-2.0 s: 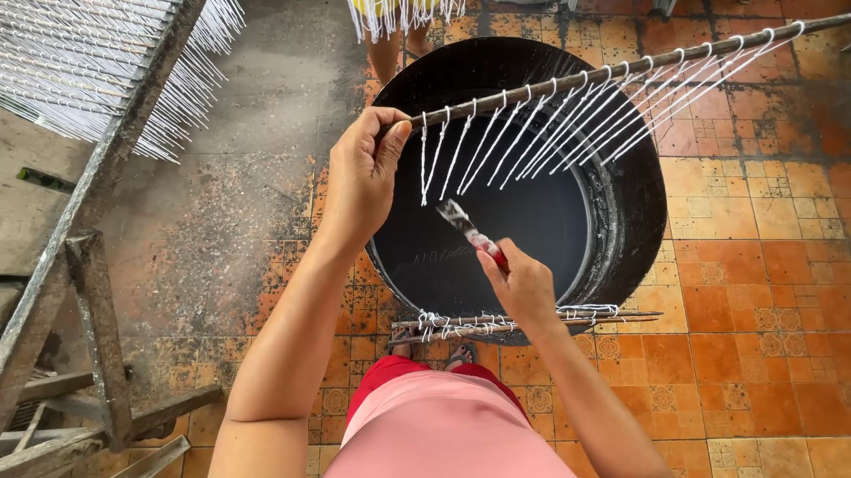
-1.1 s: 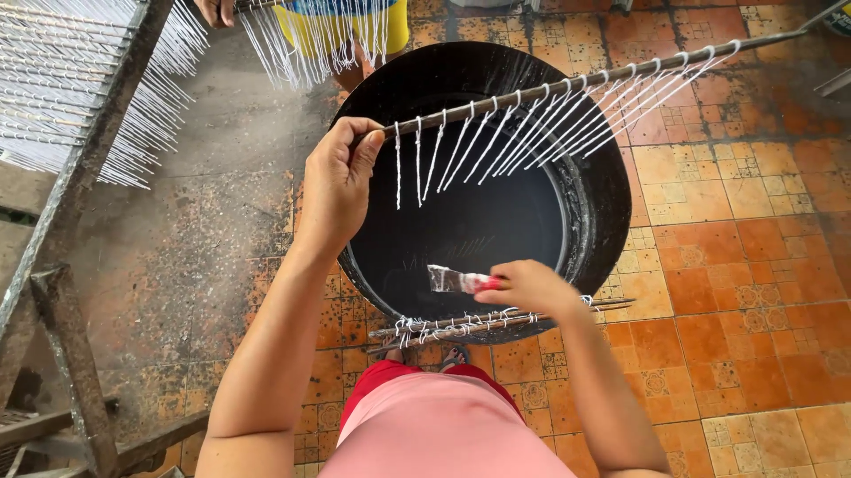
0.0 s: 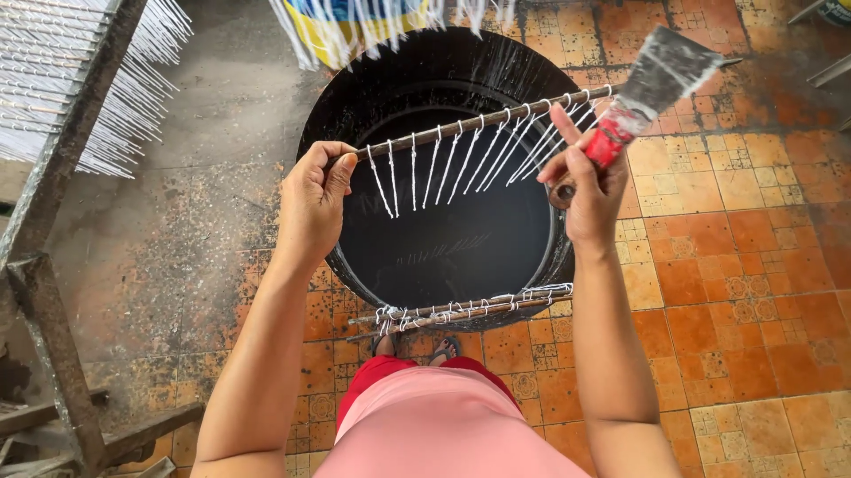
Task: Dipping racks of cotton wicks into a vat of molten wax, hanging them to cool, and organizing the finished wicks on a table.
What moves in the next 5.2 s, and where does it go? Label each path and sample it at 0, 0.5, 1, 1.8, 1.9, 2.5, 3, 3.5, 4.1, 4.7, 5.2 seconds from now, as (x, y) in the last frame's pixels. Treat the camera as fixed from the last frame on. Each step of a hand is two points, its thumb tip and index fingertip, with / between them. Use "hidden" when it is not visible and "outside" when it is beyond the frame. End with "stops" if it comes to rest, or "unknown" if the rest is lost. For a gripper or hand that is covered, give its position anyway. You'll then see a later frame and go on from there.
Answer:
red-handled metal scraper: (625, 122) (720, 140) (368, 97) outside outside outside (32, 119) (18, 105) outside (59, 196) outside
wooden rod with white wicks: (512, 114) (495, 84) (172, 158) outside outside outside outside stops
left hand: (347, 152)/(357, 158) (223, 207)/(242, 214) outside outside outside outside outside outside outside (52, 211)/(52, 208) outside
right hand: (571, 148)/(578, 150) (712, 103)/(716, 123) (357, 54)/(356, 44) outside outside outside (17, 135)/(31, 137) (11, 113)/(16, 128) outside outside/(14, 147) (55, 231)/(66, 229)

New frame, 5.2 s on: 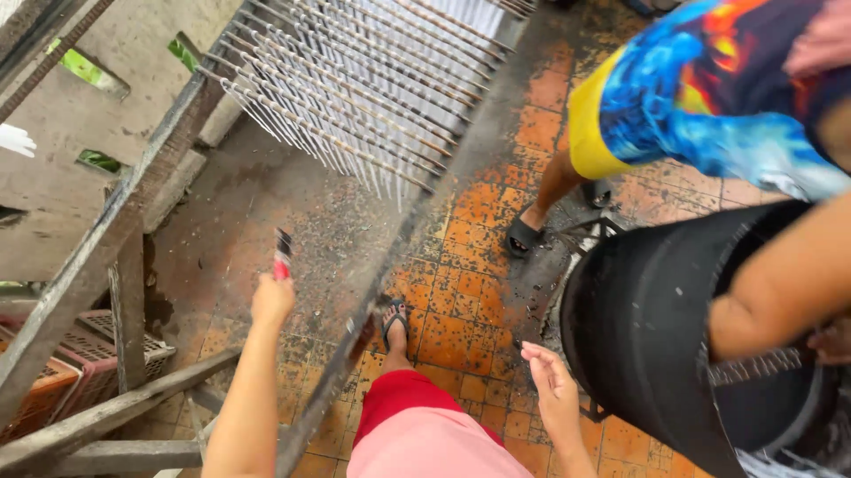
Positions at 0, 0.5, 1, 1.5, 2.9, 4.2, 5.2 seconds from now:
red-handled metal scraper: (282, 263) outside outside outside outside outside outside
left hand: (287, 279)/(275, 285) outside outside outside outside outside outside
right hand: (534, 360)/(522, 347) outside outside outside outside outside outside

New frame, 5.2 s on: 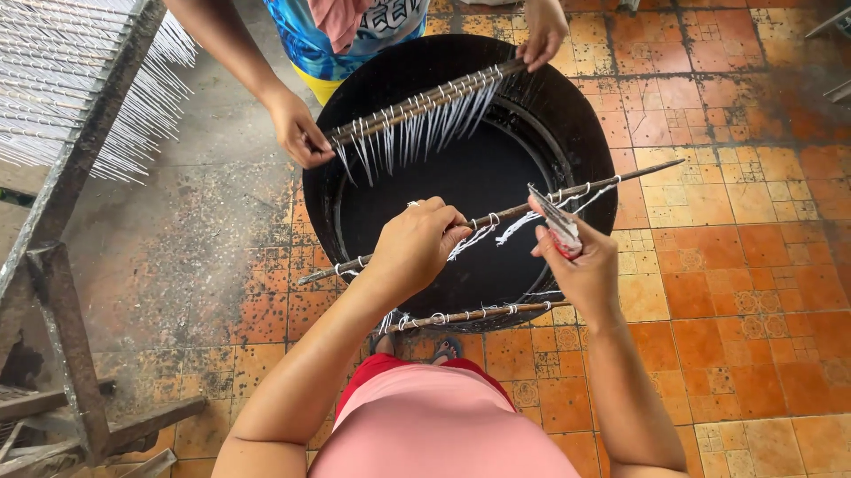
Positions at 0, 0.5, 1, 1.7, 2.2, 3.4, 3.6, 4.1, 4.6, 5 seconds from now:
red-handled metal scraper: (564, 234) (569, 229) (559, 224) (620, 219) (618, 224) (600, 231) (607, 225) (602, 229) (599, 228) (605, 222)
left hand: (466, 228)/(460, 230) (467, 225)/(458, 226) (465, 219)/(456, 223) (465, 216)/(457, 220) (468, 220)/(462, 222) (467, 232)/(466, 232) (467, 232)/(464, 231) (477, 232)/(472, 219) (495, 232)/(494, 226) (463, 221)/(461, 208)
right hand: (535, 229)/(537, 206) (543, 224)/(543, 199) (536, 223)/(533, 199) (587, 217)/(592, 190) (597, 218)/(599, 192) (594, 237)/(586, 220) (591, 230)/(590, 215) (592, 240)/(591, 223) (590, 239)/(588, 225) (586, 234)/(593, 219)

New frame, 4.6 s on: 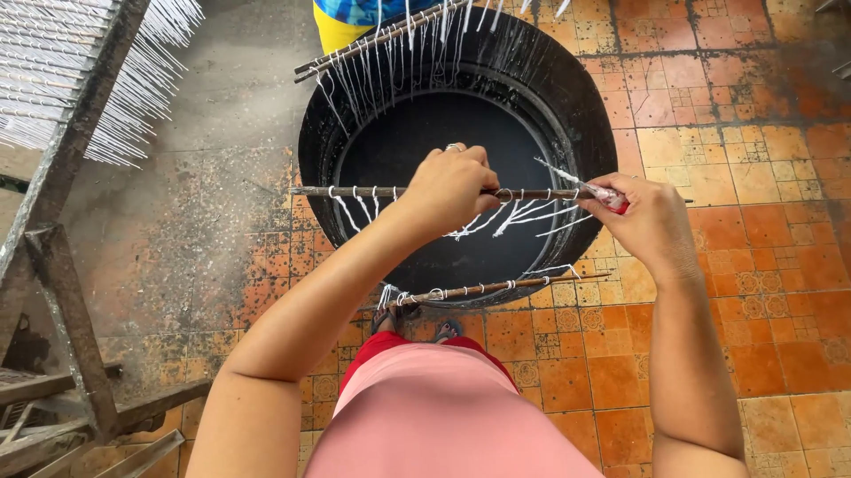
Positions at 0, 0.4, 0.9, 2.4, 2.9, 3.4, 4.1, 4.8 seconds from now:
red-handled metal scraper: (598, 194) (605, 188) (611, 203) (579, 267) (573, 272) (561, 264) (562, 269) (568, 275)
wooden rod with white wicks: (492, 194) (489, 187) (473, 125) (482, 149) (450, 173) (462, 172) stops
left hand: (493, 200)/(492, 194) (461, 189)/(458, 177) (443, 132)/(439, 129) (452, 155)/(451, 157) (422, 178)/(428, 179) (440, 179)/(438, 178) stops
right hand: (589, 206)/(587, 191) (585, 200)/(592, 186) (583, 204)/(602, 215) (556, 269)/(561, 252) (549, 275)/(555, 262) (541, 266)/(546, 252) (543, 271)/(547, 259) (549, 276)/(553, 264)

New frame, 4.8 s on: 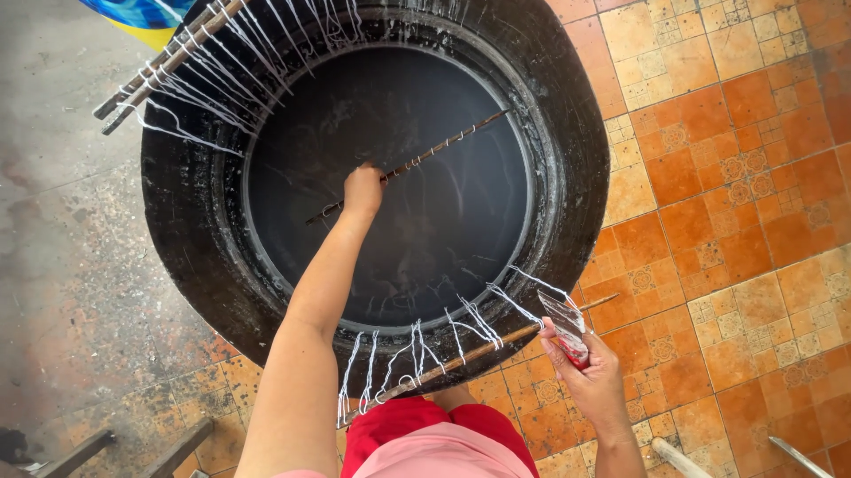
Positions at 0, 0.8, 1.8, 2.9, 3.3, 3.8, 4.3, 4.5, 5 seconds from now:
red-handled metal scraper: (569, 340) (572, 339) (449, 186) (461, 277) (479, 265) (494, 251) (506, 232) (514, 217) (509, 266)
wooden rod with white wicks: (408, 165) (403, 161) (399, 204) (376, 291) (389, 291) (400, 287) (403, 287) (410, 274) (390, 247)
left hand: (384, 180)/(382, 183) (380, 177)/(379, 178) (346, 214)/(345, 207) (411, 297)/(387, 257) (346, 299)/(334, 270) (234, 319)/(228, 288) (154, 355)/(168, 326) (162, 338)/(173, 315) (141, 337)/(156, 321)
right hand: (546, 347)/(547, 323) (548, 346)/(549, 319) (442, 223)/(450, 187) (461, 324)/(461, 289) (476, 319)/(480, 279) (490, 305)/(495, 264) (498, 285)/(504, 239) (504, 273)/(513, 221) (497, 278)/(506, 268)

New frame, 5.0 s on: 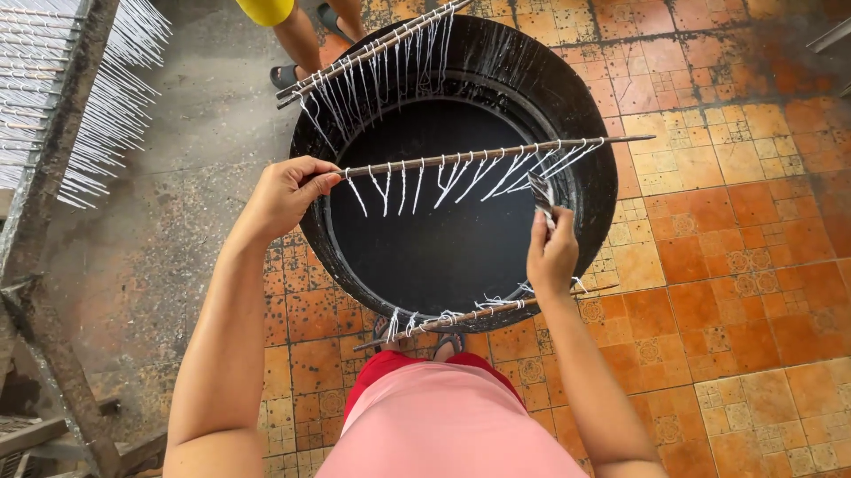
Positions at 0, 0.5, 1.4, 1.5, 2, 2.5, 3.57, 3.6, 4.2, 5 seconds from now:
red-handled metal scraper: (545, 210) (507, 208) (505, 168) (496, 176) (481, 214) (479, 180) (503, 189) (502, 187) (476, 234) (442, 230)
wooden rod with white wicks: (485, 154) (490, 141) (498, 106) (499, 106) (499, 101) (498, 110) (518, 109) (517, 109) (525, 103) (553, 101)
left hand: (336, 176)/(340, 175) (326, 170)/(331, 169) (334, 152)/(336, 153) (335, 152)/(337, 154) (332, 154)/(337, 155) (343, 162)/(348, 163) (356, 164)/(362, 167) (356, 164)/(362, 167) (366, 162)/(371, 165) (392, 164)/(396, 167)
right hand: (537, 215)/(542, 214) (504, 217)/(514, 220) (500, 176)/(511, 170) (495, 184)/(504, 180) (485, 224)/(492, 220) (477, 190)/(486, 184) (496, 199)/(508, 194) (495, 195)/(507, 190) (481, 242)/(488, 238) (446, 240)/(454, 237)

